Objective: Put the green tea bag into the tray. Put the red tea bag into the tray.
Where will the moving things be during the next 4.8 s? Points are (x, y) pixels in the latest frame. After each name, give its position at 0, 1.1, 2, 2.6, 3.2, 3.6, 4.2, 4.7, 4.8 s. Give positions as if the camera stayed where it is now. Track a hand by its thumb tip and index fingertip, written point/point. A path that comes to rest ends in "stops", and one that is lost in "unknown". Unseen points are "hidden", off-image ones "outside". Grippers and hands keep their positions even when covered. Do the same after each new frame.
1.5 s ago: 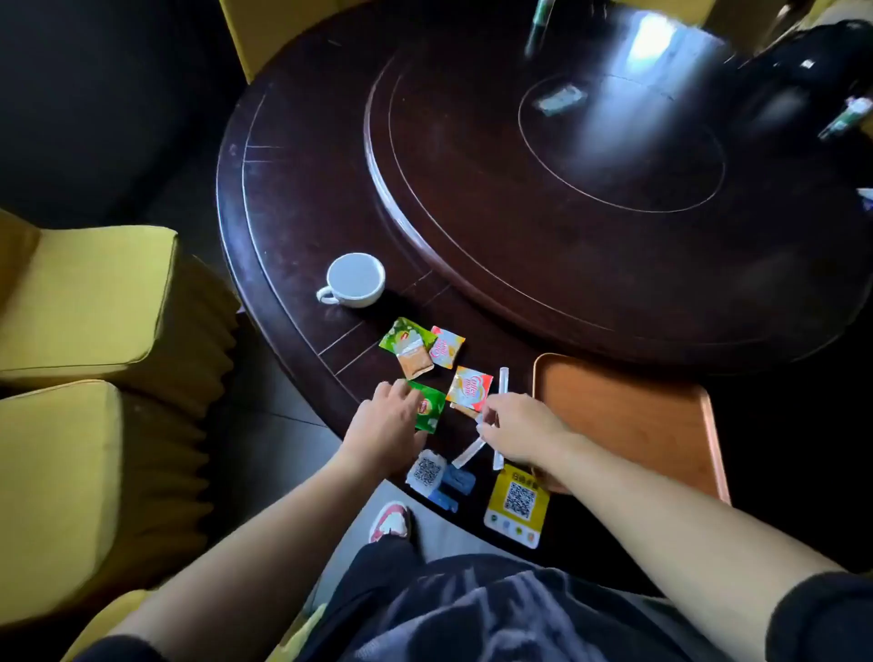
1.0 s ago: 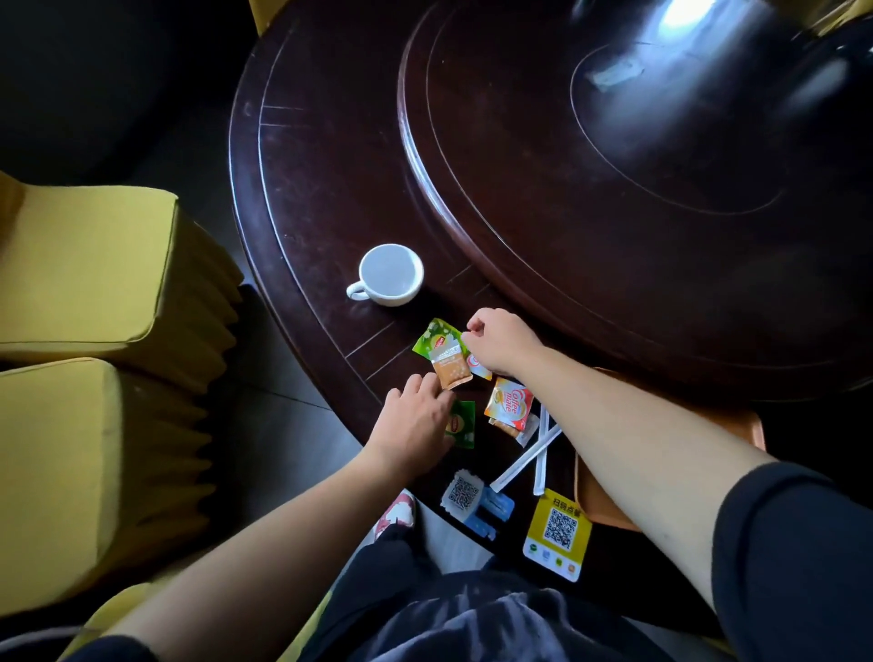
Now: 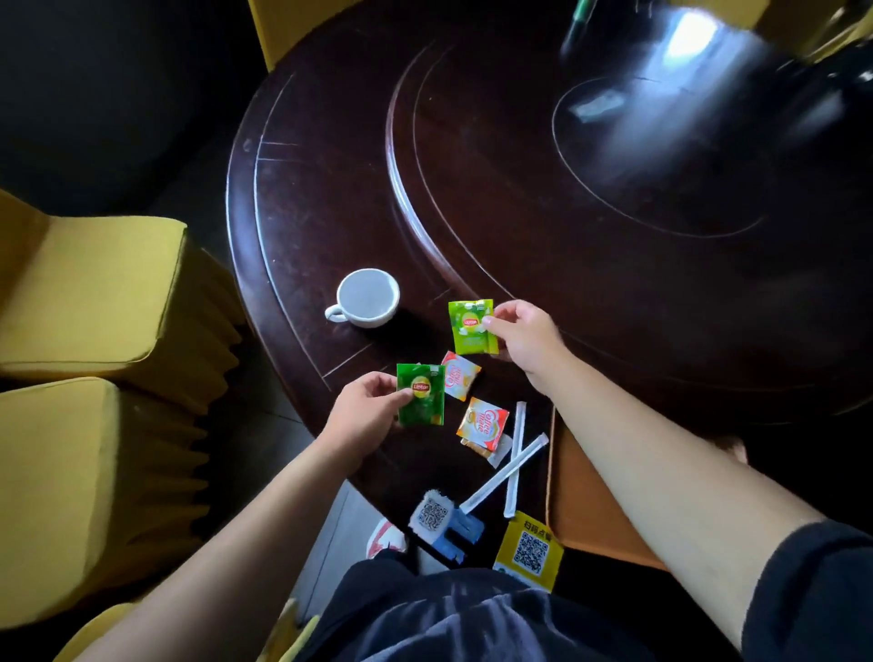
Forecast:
dark green tea bag: (420, 393) (578, 432) (575, 415) stops
light green tea bag: (472, 326) (620, 441) (617, 429) (617, 429) (625, 428) stops
red Coffee-mate packet: (458, 375) (458, 375) (458, 375) (458, 375) (458, 375) (458, 374) (475, 364) (565, 420) (581, 443)
red Coffee-mate packet: (483, 423) (483, 423) (483, 423) (483, 423) (483, 423) (479, 422) (499, 404) (622, 438) (631, 466)
left hand: (410, 393)/(404, 396) (586, 447)/(564, 411) (610, 481)/(597, 425) (612, 462)/(594, 435) (510, 403)/(496, 392) (466, 382)/(428, 359) (470, 369)/(463, 361) (567, 427)/(557, 420) (580, 442)/(570, 431)
right hand: (482, 322)/(489, 320) (657, 443)/(652, 436) (624, 449)/(619, 425) (627, 449)/(621, 425) (562, 422)/(560, 408) (479, 426)/(494, 399) (502, 409)/(497, 404) (636, 437)/(624, 429) (643, 462)/(638, 457)

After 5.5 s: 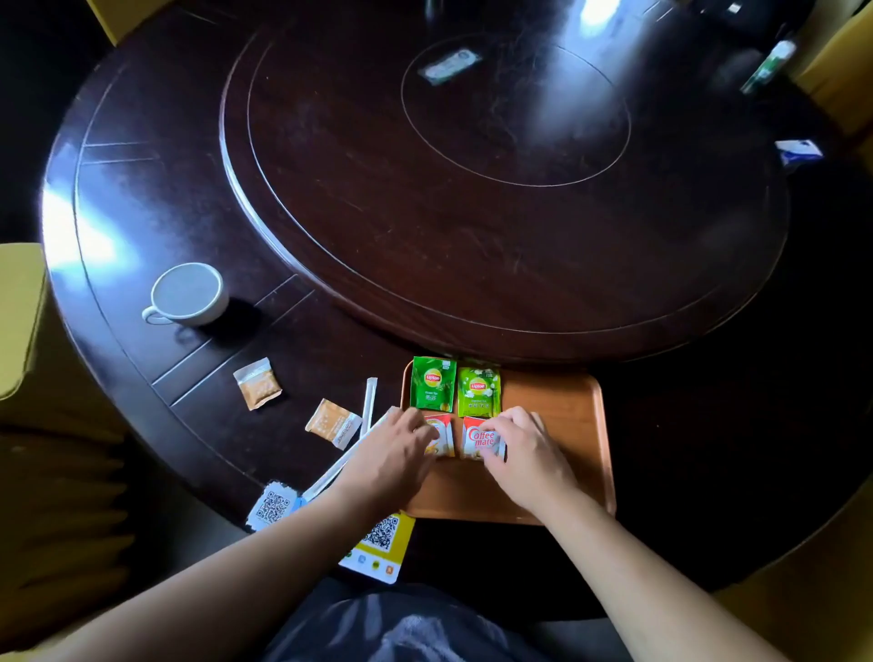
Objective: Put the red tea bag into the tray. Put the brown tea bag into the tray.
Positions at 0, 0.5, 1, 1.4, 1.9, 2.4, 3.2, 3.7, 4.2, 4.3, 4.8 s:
brown sugar packet: (258, 384) (258, 384) (258, 384) (258, 384) (258, 384) (263, 381) (290, 401) (397, 456) (429, 483) stops
brown sugar packet: (333, 423) (333, 423) (333, 423) (333, 423) (333, 423) (324, 420) (369, 434) (476, 458) (477, 486) stops
left hand: (433, 458)/(432, 439) (450, 482)/(450, 442) (450, 478)/(448, 441) (424, 459)/(413, 447) (275, 421)/(257, 405) (273, 388)/(239, 371) (279, 401)/(268, 401) (393, 460)/(387, 458) (429, 484)/(421, 462) (425, 485)/(416, 454) (457, 537)/(449, 486)
right hand: (484, 449)/(485, 427) (481, 458)/(471, 435) (479, 456)/(471, 431) (465, 440)/(462, 420) (370, 425)/(373, 407) (315, 435)/(341, 406) (356, 446)/(365, 452) (480, 463)/(476, 467) (481, 490)/(486, 478) (484, 489)/(489, 460) (482, 501)/(476, 471)

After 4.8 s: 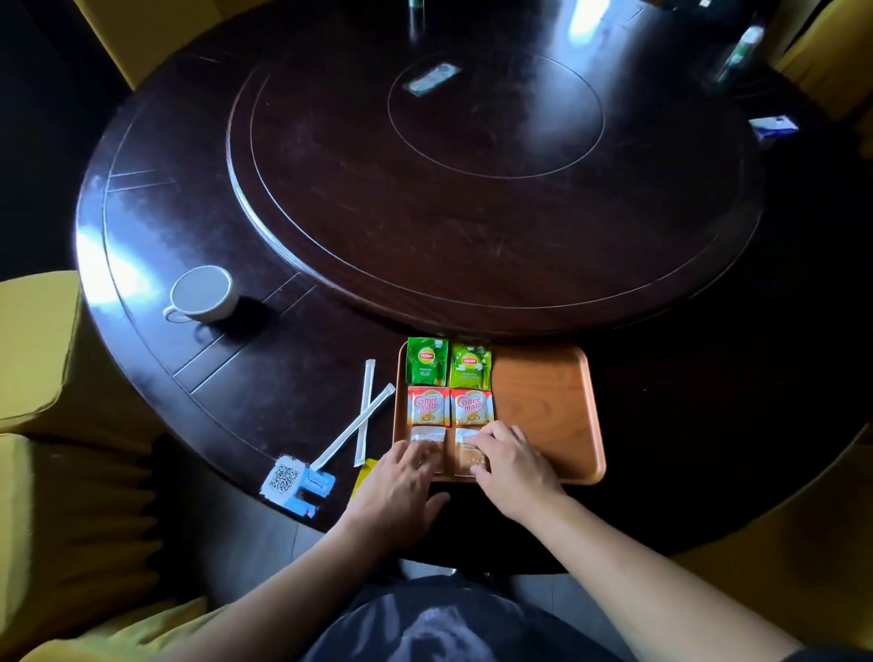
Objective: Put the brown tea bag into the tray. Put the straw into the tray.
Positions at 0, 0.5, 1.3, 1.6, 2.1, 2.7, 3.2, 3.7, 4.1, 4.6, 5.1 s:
paper-wrapped straw: (353, 427) (353, 427) (325, 414) (315, 413) (419, 407) (528, 412) (518, 411) (521, 415) (519, 416) (506, 242) (506, 242)
paper-wrapped straw: (364, 412) (364, 412) (354, 410) (350, 409) (439, 385) (557, 412) (554, 414) (555, 419) (553, 419) (536, 245) (536, 245)
orange-brown tray: (496, 411) (496, 411) (496, 411) (496, 411) (496, 411) (496, 411) (496, 411) (496, 411) (496, 411) (495, 413) (476, 454)
left hand: (451, 493)/(443, 450) (378, 443)/(359, 421) (340, 432)/(342, 436) (337, 421)/(338, 432) (438, 417)/(434, 423) (535, 420)/(528, 409) (529, 433)/(529, 388) (532, 436)/(534, 389) (532, 433)/(533, 388) (398, 415)/(389, 401) (367, 474)/(369, 460)
right hand: (476, 463)/(469, 437) (439, 444)/(438, 421) (386, 415)/(376, 412) (356, 400)/(350, 389) (438, 401)/(435, 404) (561, 417)/(560, 422) (564, 415)/(550, 384) (563, 421)/(556, 390) (564, 422)/(556, 390) (598, 427)/(601, 406) (576, 467)/(575, 455)

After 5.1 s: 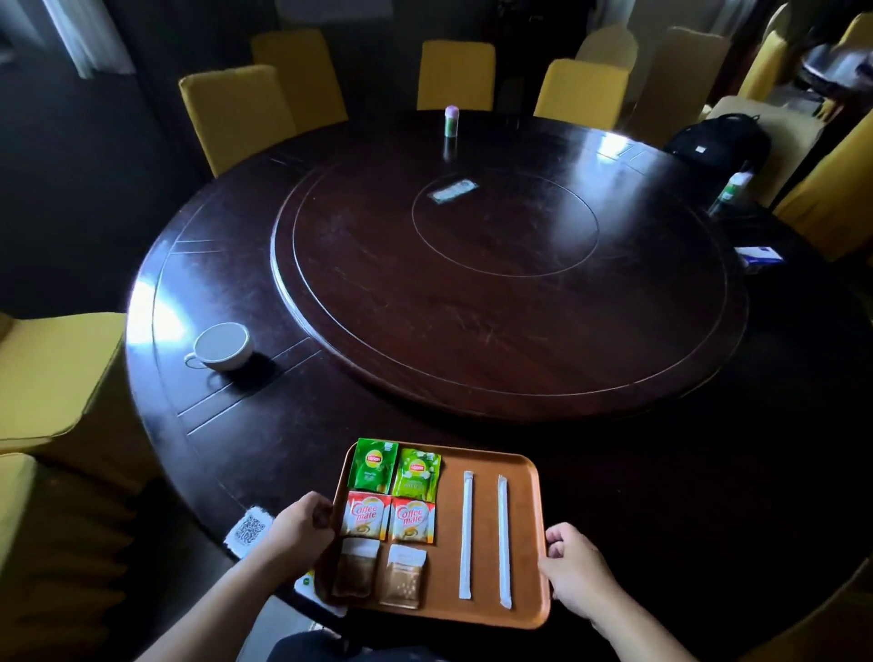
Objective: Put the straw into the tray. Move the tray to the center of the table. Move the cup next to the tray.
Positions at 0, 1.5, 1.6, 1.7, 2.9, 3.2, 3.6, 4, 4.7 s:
orange-brown tray: (436, 532) (472, 321) stops
white cup: (222, 347) (222, 347) (222, 347) (222, 347) (222, 347) (222, 347) (224, 345) (276, 315) (373, 296)
left hand: (327, 537)/(332, 523) (396, 314)/(399, 310) (396, 317)/(400, 311) (398, 317)/(400, 312) (182, 373)/(176, 371) (183, 373)/(172, 357) (195, 359)/(192, 361) (244, 322)/(242, 325) (346, 296)/(343, 301)
right hand: (538, 564)/(539, 550) (555, 351)/(551, 341) (556, 352)/(552, 342) (555, 352)/(553, 342) (344, 378)/(353, 356) (342, 395)/(347, 353) (348, 400)/(348, 356) (359, 399)/(357, 354) (366, 401)/(370, 355)

